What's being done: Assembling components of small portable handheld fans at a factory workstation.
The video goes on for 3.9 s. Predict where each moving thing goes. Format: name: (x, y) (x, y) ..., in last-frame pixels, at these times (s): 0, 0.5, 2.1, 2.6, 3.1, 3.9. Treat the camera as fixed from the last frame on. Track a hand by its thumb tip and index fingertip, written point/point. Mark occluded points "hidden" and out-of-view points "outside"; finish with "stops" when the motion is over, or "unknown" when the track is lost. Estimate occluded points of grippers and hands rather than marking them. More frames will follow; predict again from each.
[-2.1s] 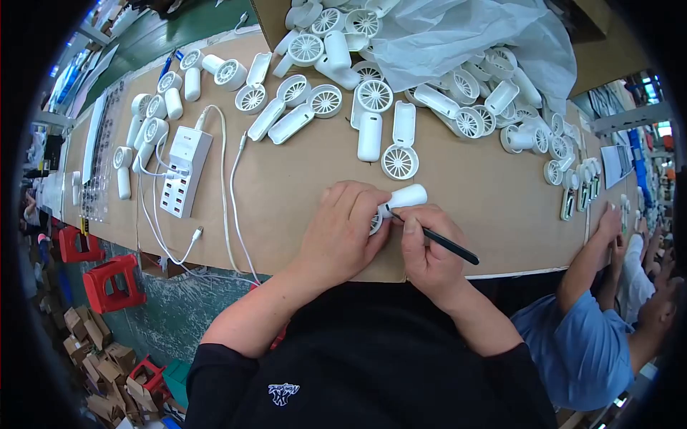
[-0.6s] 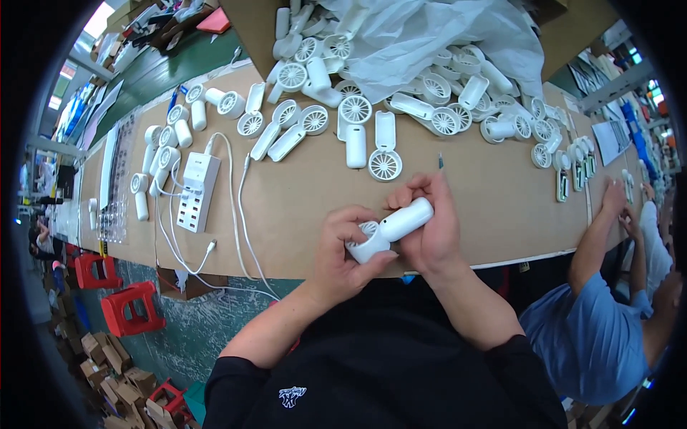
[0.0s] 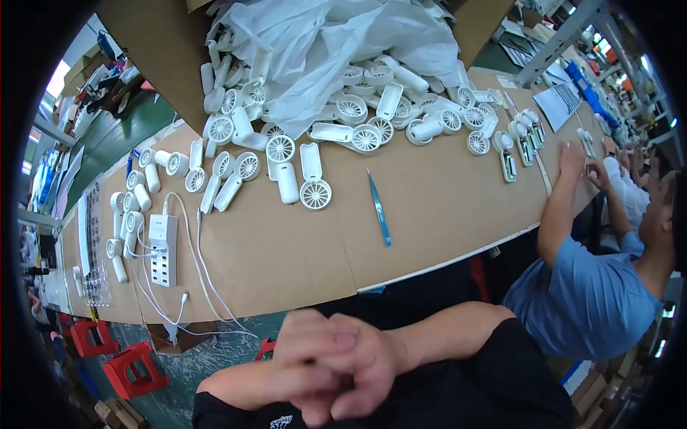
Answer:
white handheld fan: (325, 242) (319, 232) (293, 239) (297, 237) (302, 231) (180, 248)
left hand: (342, 414)/(328, 364) (292, 246)/(291, 223) (250, 222)/(281, 212) (255, 224)/(283, 210) (264, 223)/(278, 203) (184, 252)/(147, 233)
right hand: (325, 405)/(335, 385) (352, 179)/(332, 191) unknown

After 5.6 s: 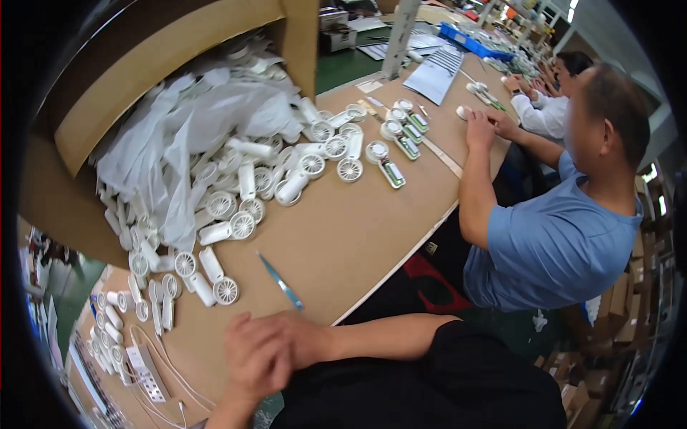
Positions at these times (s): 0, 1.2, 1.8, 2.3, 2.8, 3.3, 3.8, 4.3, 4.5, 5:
white fan body with battery: (400, 139) (400, 139) (400, 139) (400, 139) (400, 139) (400, 139) (408, 140) (382, 168) (294, 285) (263, 325)
left hand: (272, 347)/(276, 342) (404, 337)/(407, 326) (400, 334)/(404, 321) (400, 334)/(403, 322) (402, 334)/(404, 322) (404, 334)/(406, 323) (406, 334)/(406, 324) (400, 343)/(400, 330) (346, 363)/(346, 352) (261, 341)/(239, 322)
right hand: (263, 348)/(253, 344) (373, 235)/(368, 231) (373, 235)/(367, 230) (372, 234)/(367, 229) (370, 236)/(368, 231) (429, 161)/(428, 156) (412, 157)/(424, 144) (394, 198)/(404, 168) (328, 292)/(316, 261) (296, 308)/(273, 291)

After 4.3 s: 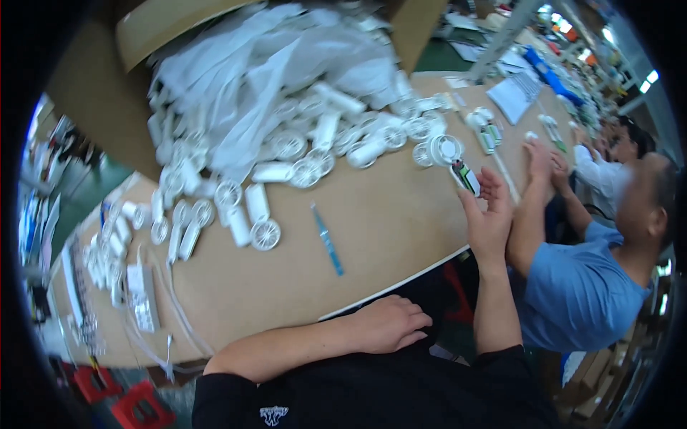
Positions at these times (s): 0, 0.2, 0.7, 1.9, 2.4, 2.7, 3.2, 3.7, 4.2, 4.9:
white fan body with battery: (456, 165) (340, 250) (291, 283) (296, 283) (304, 278) (313, 279) (414, 232) (440, 227) (438, 219) (410, 244)
white fan cover with grille: (262, 219) (262, 219) (262, 219) (356, 238) (356, 238) (369, 224) stops
left hand: (417, 336)/(421, 323) (368, 341)/(374, 330) (285, 297)/(270, 272) (289, 297)/(278, 272) (295, 294)/(284, 270) (301, 296)/(292, 269) (400, 248)/(390, 217) (432, 238)/(420, 210) (423, 231)/(418, 202) (385, 259)/(385, 226)
right hand: (458, 197)/(475, 172) (372, 266)/(372, 233) (332, 273)/(317, 250) (370, 215)/(366, 205) (381, 257)/(384, 230) (430, 240)/(440, 217) (456, 248)/(467, 230) (443, 240)/(453, 220) (446, 240)/(464, 218) (429, 244)/(440, 220)

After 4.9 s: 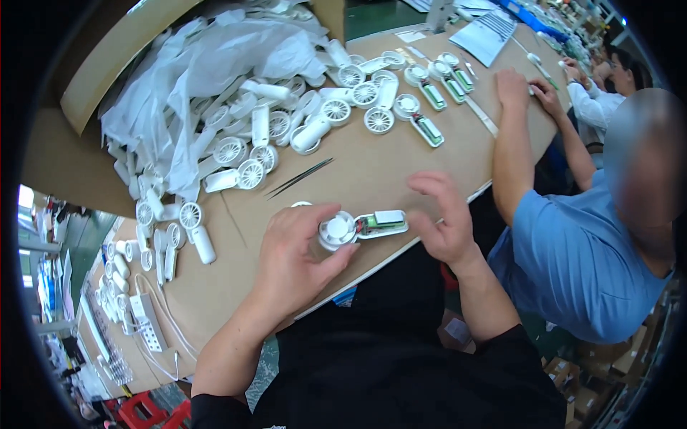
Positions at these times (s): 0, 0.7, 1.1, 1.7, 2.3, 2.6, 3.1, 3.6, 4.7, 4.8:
white fan body with battery: (363, 226) (301, 266) (302, 264) (306, 266) (312, 265) (305, 263) (304, 262) (302, 264) (288, 277) (288, 276)
white fan cover with grille: (301, 205) (294, 275) (268, 304) (277, 296) (292, 271) (285, 268) (281, 266) (278, 267) (251, 278) (254, 275)
left hand: (341, 247)/(332, 211) (304, 282)/(282, 254) (277, 321)/(266, 307) (291, 303)/(279, 287) (302, 282)/(290, 250) (297, 283)/(283, 253) (294, 280)/(278, 255) (293, 285)/(275, 257) stops
right hand: (397, 220)/(402, 190) (341, 273)/(325, 254) (341, 272)/(329, 266) (350, 276)/(347, 246) (345, 268)/(333, 250) (336, 260)/(322, 243) (333, 259)/(317, 243) (332, 259)/(318, 244) (263, 230)/(276, 260) (261, 233)/(273, 259)

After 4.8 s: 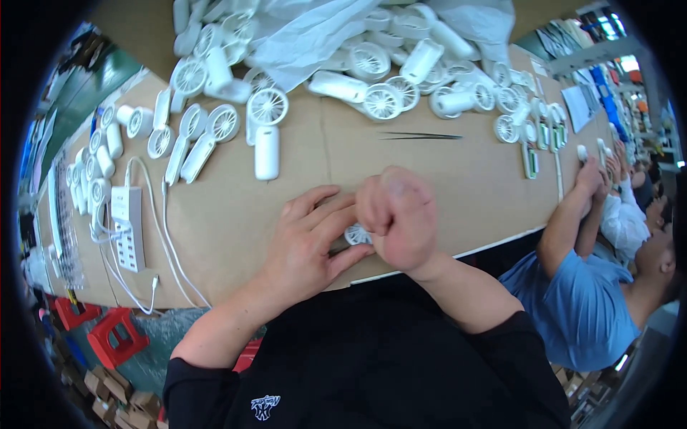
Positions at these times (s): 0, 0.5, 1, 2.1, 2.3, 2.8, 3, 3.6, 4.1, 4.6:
white fan body with battery: (363, 236) (361, 231) (373, 224) (361, 242) (364, 232) (395, 227) (434, 209) (445, 210) (448, 220) (447, 219)
white fan cover with grille: (361, 233) (360, 227) (374, 221) (361, 233) (365, 223) (396, 218) (436, 200) (448, 202) (448, 211) (448, 210)
left hand: (362, 249)/(362, 213) (362, 249)/(367, 211) (353, 250)/(354, 215) (350, 258)/(352, 226) (351, 251)/(353, 218) (384, 241)/(383, 206) (420, 228)/(426, 192) (435, 225)/(442, 191) (435, 235)/(445, 199) (434, 234)/(443, 199)
right hand: (386, 183)/(385, 220) (377, 199)/(377, 228) (516, 178)/(530, 164) (524, 181)/(534, 172) (557, 185)/(558, 178) (443, 198)/(437, 179) (498, 192)/(507, 177) (521, 168)/(529, 160) stops

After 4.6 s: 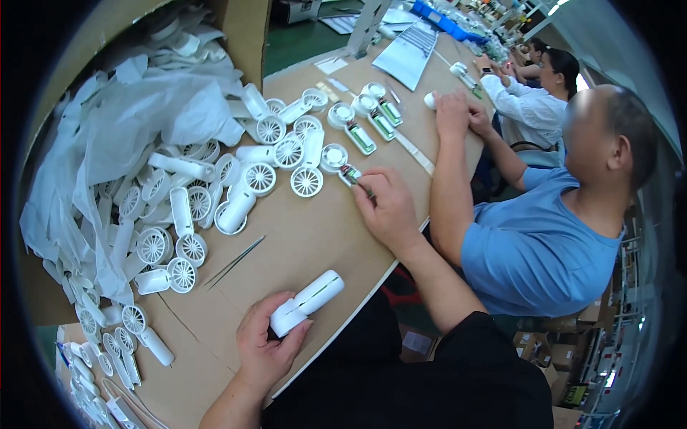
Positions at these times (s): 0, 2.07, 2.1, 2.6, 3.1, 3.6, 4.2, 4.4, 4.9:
white fan body with battery: (308, 306) (304, 427) (303, 428) (272, 376) (248, 382) (270, 413) (248, 398) (234, 382) (238, 352)
white fan cover with grille: (303, 298) (306, 422) (305, 423) (266, 374) (254, 388) (268, 417) (248, 403) (239, 387) (242, 357)
left hand: (307, 324)/(289, 296) (251, 413)/(277, 372) (251, 415)/(276, 373) (261, 390)/(240, 354) (233, 389)/(226, 368) (211, 390)/(254, 394) (203, 386)/(231, 386) (202, 381)/(213, 376) (242, 362)/(224, 350)
right hand: (359, 190)/(362, 180) (284, 396)/outside (283, 400)/outside (274, 271)/(281, 332) (256, 362)/(244, 362) (261, 403)/(247, 390) (254, 402)/(239, 381) (259, 387)/(239, 367) (261, 354)/(240, 339)

